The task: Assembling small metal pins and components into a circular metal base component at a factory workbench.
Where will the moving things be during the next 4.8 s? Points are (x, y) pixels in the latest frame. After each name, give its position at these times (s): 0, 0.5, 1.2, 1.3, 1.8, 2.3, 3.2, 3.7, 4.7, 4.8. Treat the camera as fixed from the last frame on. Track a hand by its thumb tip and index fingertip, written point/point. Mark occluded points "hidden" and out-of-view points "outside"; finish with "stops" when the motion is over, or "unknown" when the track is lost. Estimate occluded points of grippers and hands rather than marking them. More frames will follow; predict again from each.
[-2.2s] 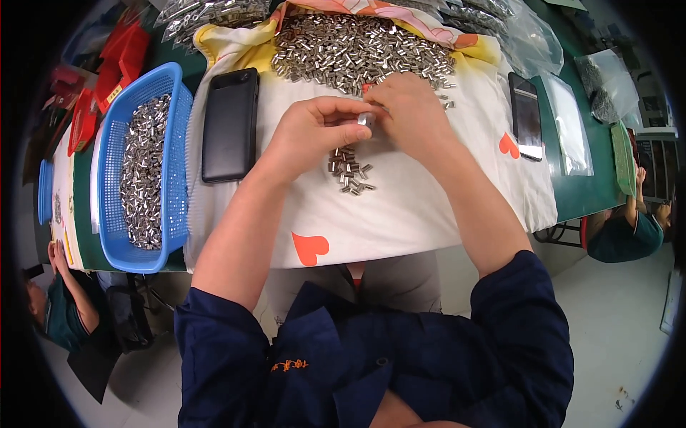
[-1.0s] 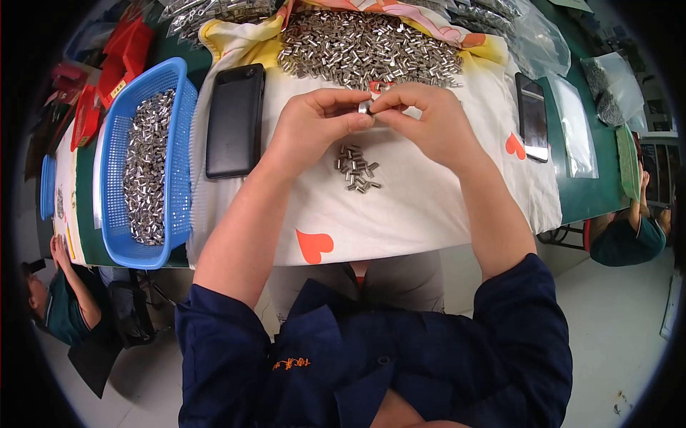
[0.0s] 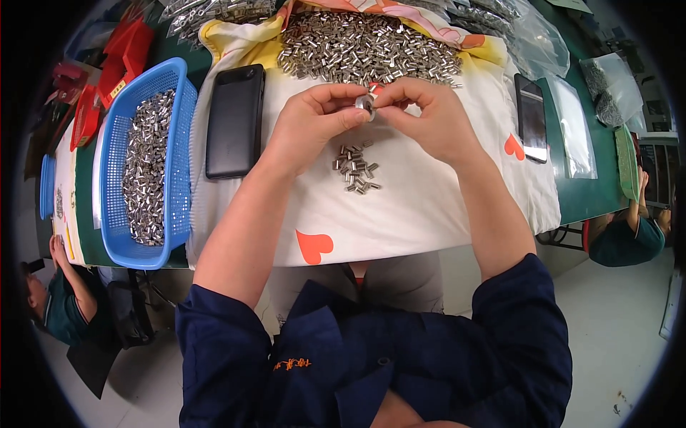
round silver metal ring: (364, 106) (367, 110) (376, 130) (370, 116) (364, 104) (366, 109) (379, 140) (357, 107) (372, 122) (364, 111)
left hand: (361, 112)/(363, 91) (366, 120)/(369, 100) (373, 142)/(378, 120) (371, 128)/(374, 106) (362, 115)/(362, 95) (365, 118)/(364, 99) (378, 148)/(382, 130) (353, 116)/(355, 95) (371, 133)/(375, 112) (364, 122)/(368, 100)
right hand: (387, 108)/(382, 102) (383, 114)/(386, 108) (382, 96)/(381, 90) (386, 98)/(385, 93) (380, 111)/(379, 105) (383, 113)/(381, 105) (383, 94)/(378, 89) (371, 110)/(369, 102) (382, 100)/(380, 95) (382, 100)/(380, 96)

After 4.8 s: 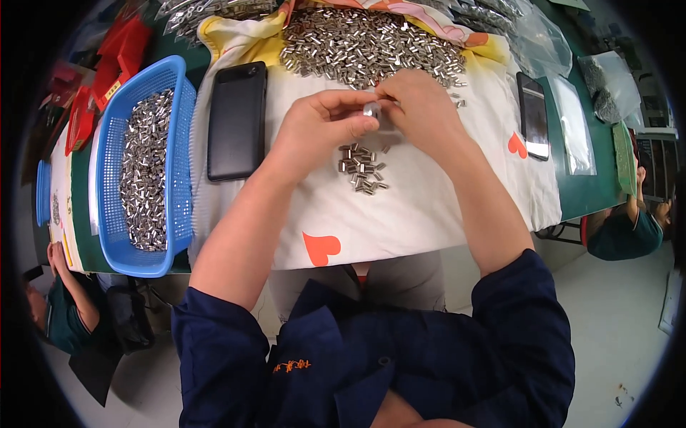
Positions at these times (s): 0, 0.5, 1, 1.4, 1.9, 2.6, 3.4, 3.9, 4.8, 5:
round silver metal ring: (371, 111) (364, 105) (366, 110) (384, 136) (367, 108) (367, 110) (372, 117) (366, 106) (379, 128) (375, 125)
small metal pin: hidden hidden hidden (388, 84) (378, 90) (373, 113) hidden hidden hidden hidden
left hand: (371, 123)/(374, 100) (365, 115)/(366, 94) (365, 119)/(365, 97) (380, 150)/(385, 127) (367, 117)/(366, 96) (366, 119)/(365, 99) (372, 128)/(375, 107) (366, 114)/(366, 95) (374, 138)/(377, 115) (372, 138)/(377, 117)
right hand: (388, 100)/(385, 95) (384, 109)/(381, 105) (387, 112)/(385, 105) (399, 85)/(399, 82) (390, 98)/(388, 94) (386, 113)/(386, 108) (405, 86)/(401, 84) (396, 101)/(390, 97) (391, 95)/(388, 86) (381, 92)/(379, 86)

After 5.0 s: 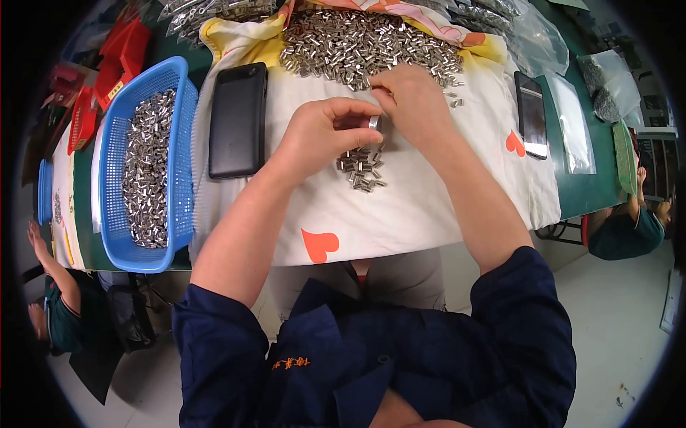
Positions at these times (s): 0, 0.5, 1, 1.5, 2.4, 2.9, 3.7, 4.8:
round silver metal ring: (374, 123) (365, 104) (366, 108) (376, 120) (365, 108) (374, 121) (363, 104) (364, 104)
left hand: (371, 136)/(376, 115) (362, 113)/(363, 93) (366, 117)/(366, 96) (373, 135)/(376, 112) (366, 118)/(366, 99) (370, 136)/(374, 115) (361, 113)/(361, 93) (367, 116)/(368, 94)
right hand: (380, 91)/(379, 85) (387, 102)/(382, 94) (380, 111)/(384, 107) (383, 89)/(385, 85) (384, 110)/(383, 103) (378, 99)/(380, 95) (381, 109)/(381, 102) (383, 94)/(385, 89)

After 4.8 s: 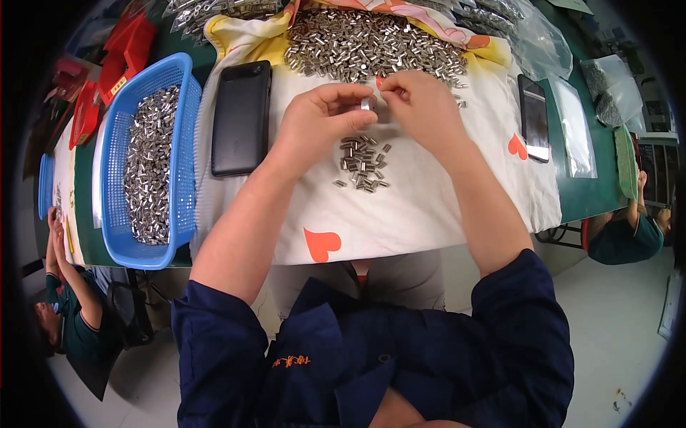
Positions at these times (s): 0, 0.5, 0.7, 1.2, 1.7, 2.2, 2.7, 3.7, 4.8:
small metal pin: hidden hidden hidden hidden (381, 96) (372, 108) hidden hidden hidden
small metal pin: hidden hidden hidden hidden hidden hidden (390, 87) (373, 108) hidden
right hand: (387, 95)/(389, 90) (385, 108)/(382, 101) (388, 111)/(385, 102) (391, 91)/(389, 87) (393, 99)/(390, 96) (387, 110)/(385, 99) (399, 91)/(400, 88) (385, 111)/(385, 104) (398, 94)/(394, 90)

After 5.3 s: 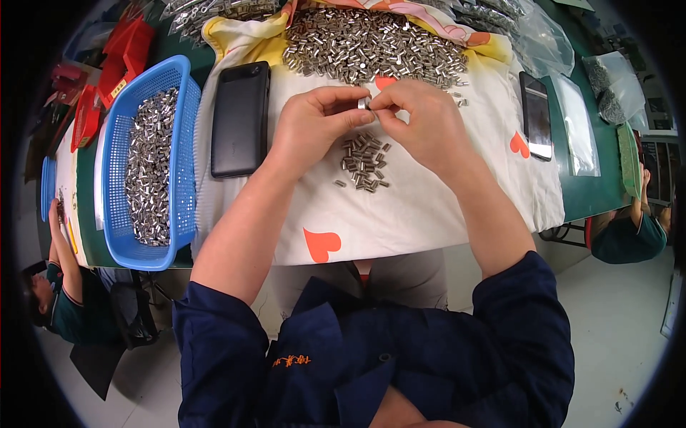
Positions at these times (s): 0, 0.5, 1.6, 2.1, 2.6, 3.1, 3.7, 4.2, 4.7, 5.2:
round silver metal ring: (364, 104) (376, 114) (368, 101) (378, 121) (371, 106) (363, 95) (364, 99) (374, 114) stops
left hand: (366, 114)/(365, 94) (375, 125)/(377, 106) (367, 111)/(367, 92) (375, 129)/(377, 107) (370, 116)/(372, 98) (362, 103)/(362, 84) (366, 112)/(364, 88) (373, 129)/(377, 107) (371, 126)/(375, 100) (370, 125)/(374, 99)
right hand: (384, 110)/(384, 104) (399, 92)/(399, 90) (384, 107)/(384, 99) (389, 88)/(386, 80) (384, 85)/(382, 80) (385, 98)/(380, 90) (385, 103)/(381, 96) (423, 76)/(423, 71) (420, 85)/(421, 82) (418, 88)/(413, 86)

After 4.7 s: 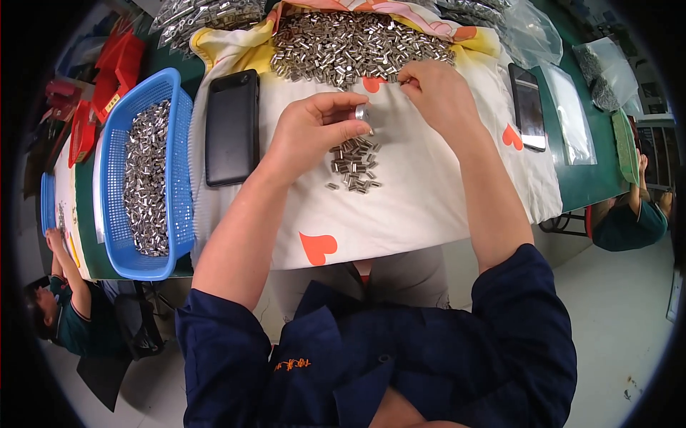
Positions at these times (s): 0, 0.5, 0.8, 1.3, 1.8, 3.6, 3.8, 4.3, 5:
small metal pin: hidden (392, 88) (382, 88) (362, 109) (367, 114) hidden hidden hidden hidden
small metal pin: hidden hidden hidden hidden hidden hidden hidden (374, 86) (363, 114)
left hand: (360, 128)/(363, 101) (360, 126)/(362, 100) (358, 119)/(359, 97) (356, 117)/(355, 95) (360, 121)/(360, 98) (356, 112)/(355, 90) (365, 130)/(366, 108) (360, 119)/(361, 98) (357, 120)/(357, 97)
right hand: (408, 83)/(408, 80) (406, 87)/(401, 85) (393, 91)/(389, 87) (375, 113)/(376, 107) (376, 112)/(377, 107) (377, 106)/(375, 99) (394, 89)/(390, 82) (388, 90)/(384, 88) (377, 111)/(375, 104)

